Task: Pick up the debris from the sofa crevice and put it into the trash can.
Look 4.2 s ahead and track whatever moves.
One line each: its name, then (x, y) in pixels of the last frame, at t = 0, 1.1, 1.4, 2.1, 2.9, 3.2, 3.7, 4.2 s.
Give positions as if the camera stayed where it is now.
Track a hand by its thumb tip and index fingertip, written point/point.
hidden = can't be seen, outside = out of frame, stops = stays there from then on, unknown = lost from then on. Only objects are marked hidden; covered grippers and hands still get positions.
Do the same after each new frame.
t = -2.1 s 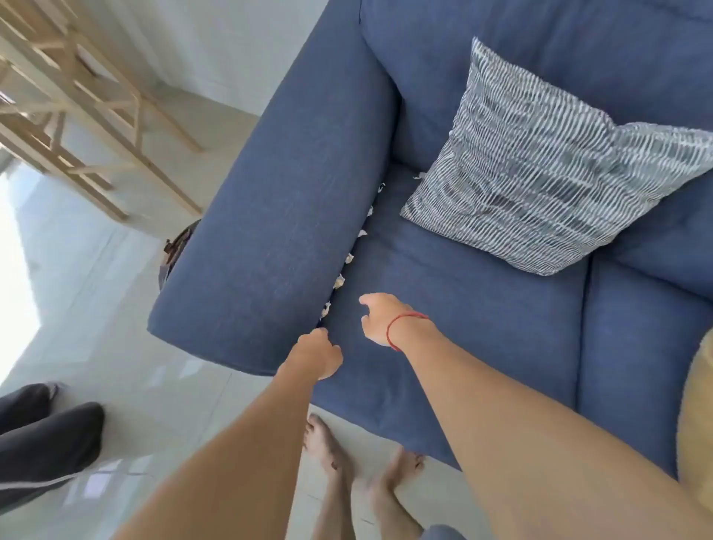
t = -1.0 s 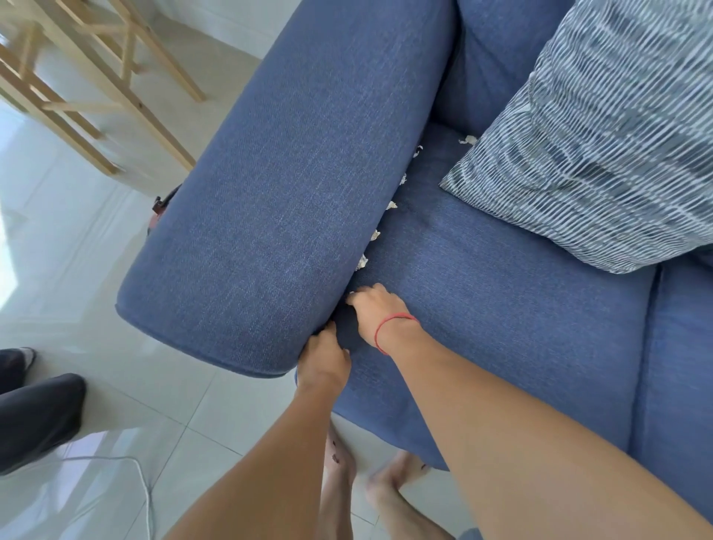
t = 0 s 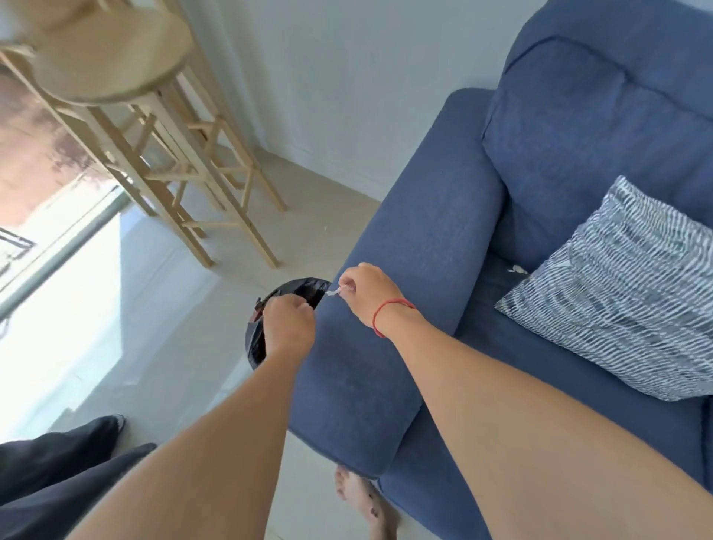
small white paper scrap: (428, 369) (428, 369) (428, 369) (430, 369) (433, 369) (462, 331) (374, 243) (282, 290)
small white paper scrap: (437, 344) (437, 344) (437, 344) (437, 344) (440, 347) (465, 311) (418, 236) (306, 276)
left hand: (297, 314)/(303, 320) (370, 246)/(355, 235) (464, 253)/(445, 234) (450, 374)/(432, 354) (447, 379)/(423, 361) (461, 333)/(459, 335) (375, 244)/(375, 245) (276, 289)/(278, 290)
right hand: (347, 285)/(344, 288) (393, 240)/(399, 223) (496, 259)/(499, 245) (479, 350)/(460, 338) (451, 346)/(438, 345) (472, 305)/(466, 307) (418, 230)/(414, 241) (314, 269)/(310, 273)

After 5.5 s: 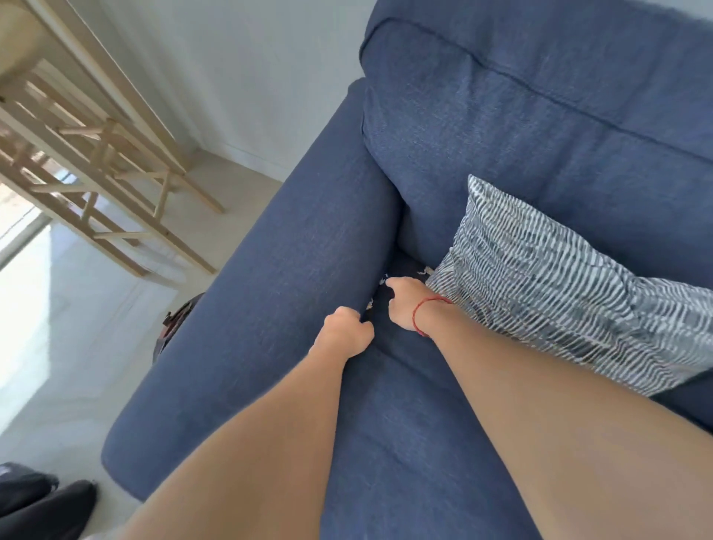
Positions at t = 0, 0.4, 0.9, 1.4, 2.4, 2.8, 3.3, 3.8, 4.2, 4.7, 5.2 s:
small white paper scrap: (359, 330) (359, 330) (359, 330) (361, 329) (252, 250) (143, 304) hidden hidden hidden hidden hidden
small white paper scrap: (370, 304) (370, 304) (370, 304) (370, 309) (278, 237) (155, 289) hidden hidden hidden hidden hidden
left hand: (366, 323)/(365, 331) (369, 341)/(363, 326) (383, 353)/(367, 326) (376, 351)/(363, 334) (244, 252)/(247, 256) (128, 306)/(130, 307) (139, 309)/(139, 321) (279, 236)/(274, 224) (323, 185)/(303, 176) (326, 180)/(304, 169) (324, 181)/(302, 168)
right hand: (396, 304)/(390, 288) (398, 321)/(388, 306) (385, 320)/(364, 311) (391, 322)/(367, 311) (278, 238)/(289, 244) (166, 288)/(161, 286) (183, 282)/(170, 269) (322, 226)/(321, 203) (393, 265)/(392, 258) (387, 291)/(381, 284) (385, 288)/(379, 281)

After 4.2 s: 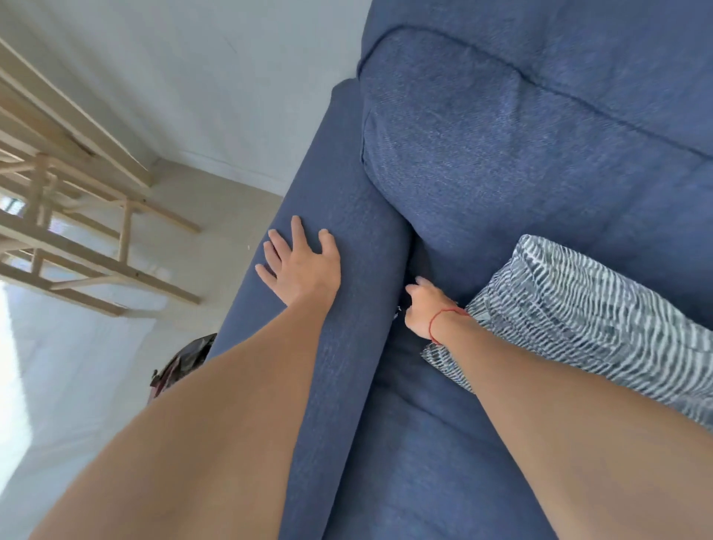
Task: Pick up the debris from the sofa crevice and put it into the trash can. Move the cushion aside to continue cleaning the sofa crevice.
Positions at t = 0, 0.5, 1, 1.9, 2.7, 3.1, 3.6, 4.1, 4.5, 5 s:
small white paper scrap: (397, 313) hidden hidden (375, 280) (318, 307) (223, 315) (156, 385) hidden hidden hidden
left hand: (322, 232)/(294, 218) (324, 222)/(294, 207) (321, 222)/(291, 206) (304, 298)/(275, 272) (300, 315)/(316, 300) (213, 325)/(212, 305) (130, 390)/(138, 375) (176, 371)/(179, 377) (224, 356)/(232, 361) (516, 269)/(487, 227)
right hand: (414, 312)/(408, 298) (404, 330)/(393, 317) (400, 325)/(391, 312) (377, 283)/(368, 281) (340, 297)/(330, 287) (257, 307)/(270, 281) (220, 341)/(236, 301) (221, 339)/(237, 299) (270, 336)/(283, 289) (567, 264)/(571, 240)

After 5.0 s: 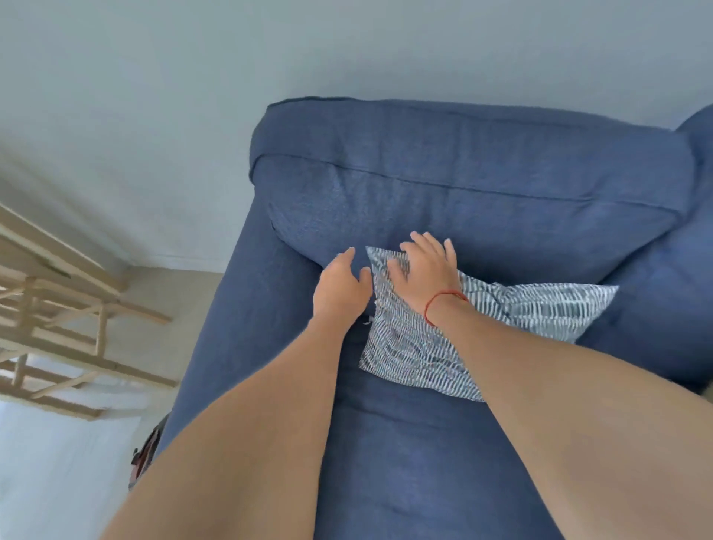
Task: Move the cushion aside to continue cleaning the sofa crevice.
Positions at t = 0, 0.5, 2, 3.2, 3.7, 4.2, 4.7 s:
striped cushion: (468, 328) (461, 350) (429, 493) stops
curled white paper scrap: (369, 321) (369, 321) (369, 321) (379, 320) (378, 325) (356, 312) (198, 354)
crumpled white paper scrap: hidden hidden (420, 326) hidden (404, 326) (382, 299) (236, 339)
left hand: (365, 269)/(349, 248) (476, 300)/(461, 267) (414, 348)/(400, 334) (377, 335)/(386, 317) (381, 329)/(378, 328) (354, 309)/(346, 312) (186, 357)/(195, 358)
right hand: (394, 259)/(403, 246) (502, 298)/(514, 325) (444, 339)/(447, 330) (408, 343)/(403, 321) (406, 330)/(404, 335) (384, 301)/(381, 303) (243, 336)/(242, 345)

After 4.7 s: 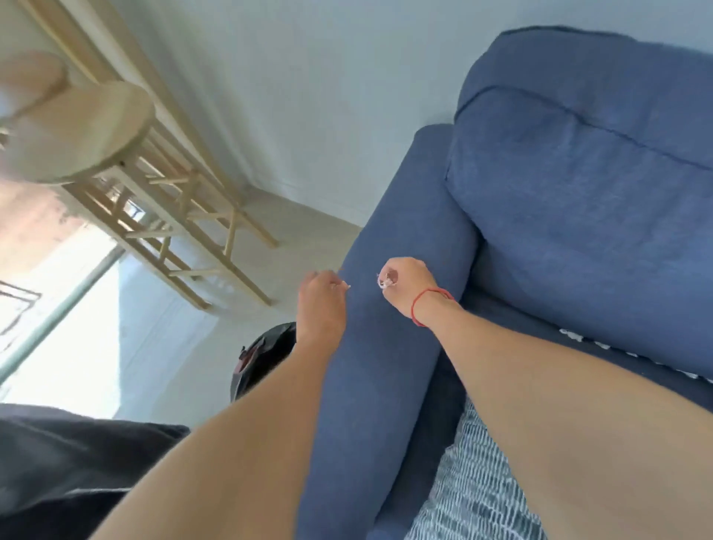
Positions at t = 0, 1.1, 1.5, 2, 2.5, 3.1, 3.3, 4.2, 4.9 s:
long twisted white paper strip: (570, 334) (570, 334) (570, 334) (570, 334) (572, 336) (573, 338) (561, 316) (255, 332) hidden
small white paper scrap: (603, 345) (603, 345) (603, 345) (603, 345) (603, 343) (602, 340) (592, 310) (275, 302) hidden
left hand: (336, 286)/(341, 289) (338, 296)/(335, 291) (517, 307)/(502, 291) (571, 347)/(572, 331) (557, 353)/(565, 332) (560, 334)/(551, 329) (537, 305)/(534, 310) (225, 322)/(232, 313) (278, 308)/(272, 294)
right hand: (392, 281)/(387, 290) (372, 299)/(364, 272) (558, 313)/(553, 297) (606, 367)/(594, 345) (600, 372)/(582, 336) (609, 341)/(600, 338) (603, 315)/(587, 315) (277, 299)/(275, 301) (328, 294)/(316, 279)

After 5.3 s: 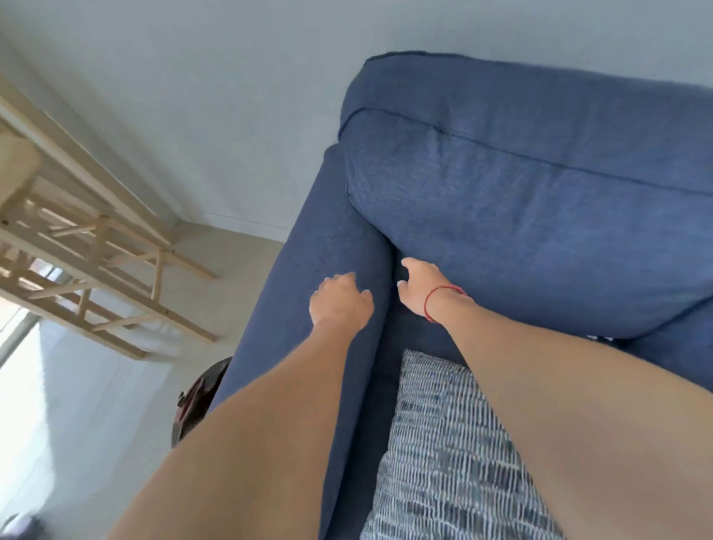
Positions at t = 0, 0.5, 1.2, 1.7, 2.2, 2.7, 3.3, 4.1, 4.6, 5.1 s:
crumpled white paper scrap: hidden hidden hidden hidden hidden (537, 342) (395, 289) (183, 382) hidden hidden
small white paper scrap: hidden hidden hidden hidden hidden (574, 336) (440, 281) (190, 361) hidden hidden
left hand: (363, 288)/(350, 280) (516, 321)/(499, 311) (555, 347)/(564, 328) (543, 354)/(550, 330) (547, 351)/(542, 330) (533, 340)/(539, 336) (390, 286)/(389, 293) (162, 388)/(166, 378) (264, 309)/(258, 306) (477, 315)/(459, 313)
right hand: (403, 281)/(405, 264) (569, 330)/(562, 321) (590, 362)/(573, 333) (588, 361)/(567, 329) (590, 359)/(573, 340) (578, 337)/(576, 342) (442, 282)/(438, 286) (214, 356)/(204, 353) (293, 297)/(300, 283) (514, 316)/(514, 307)

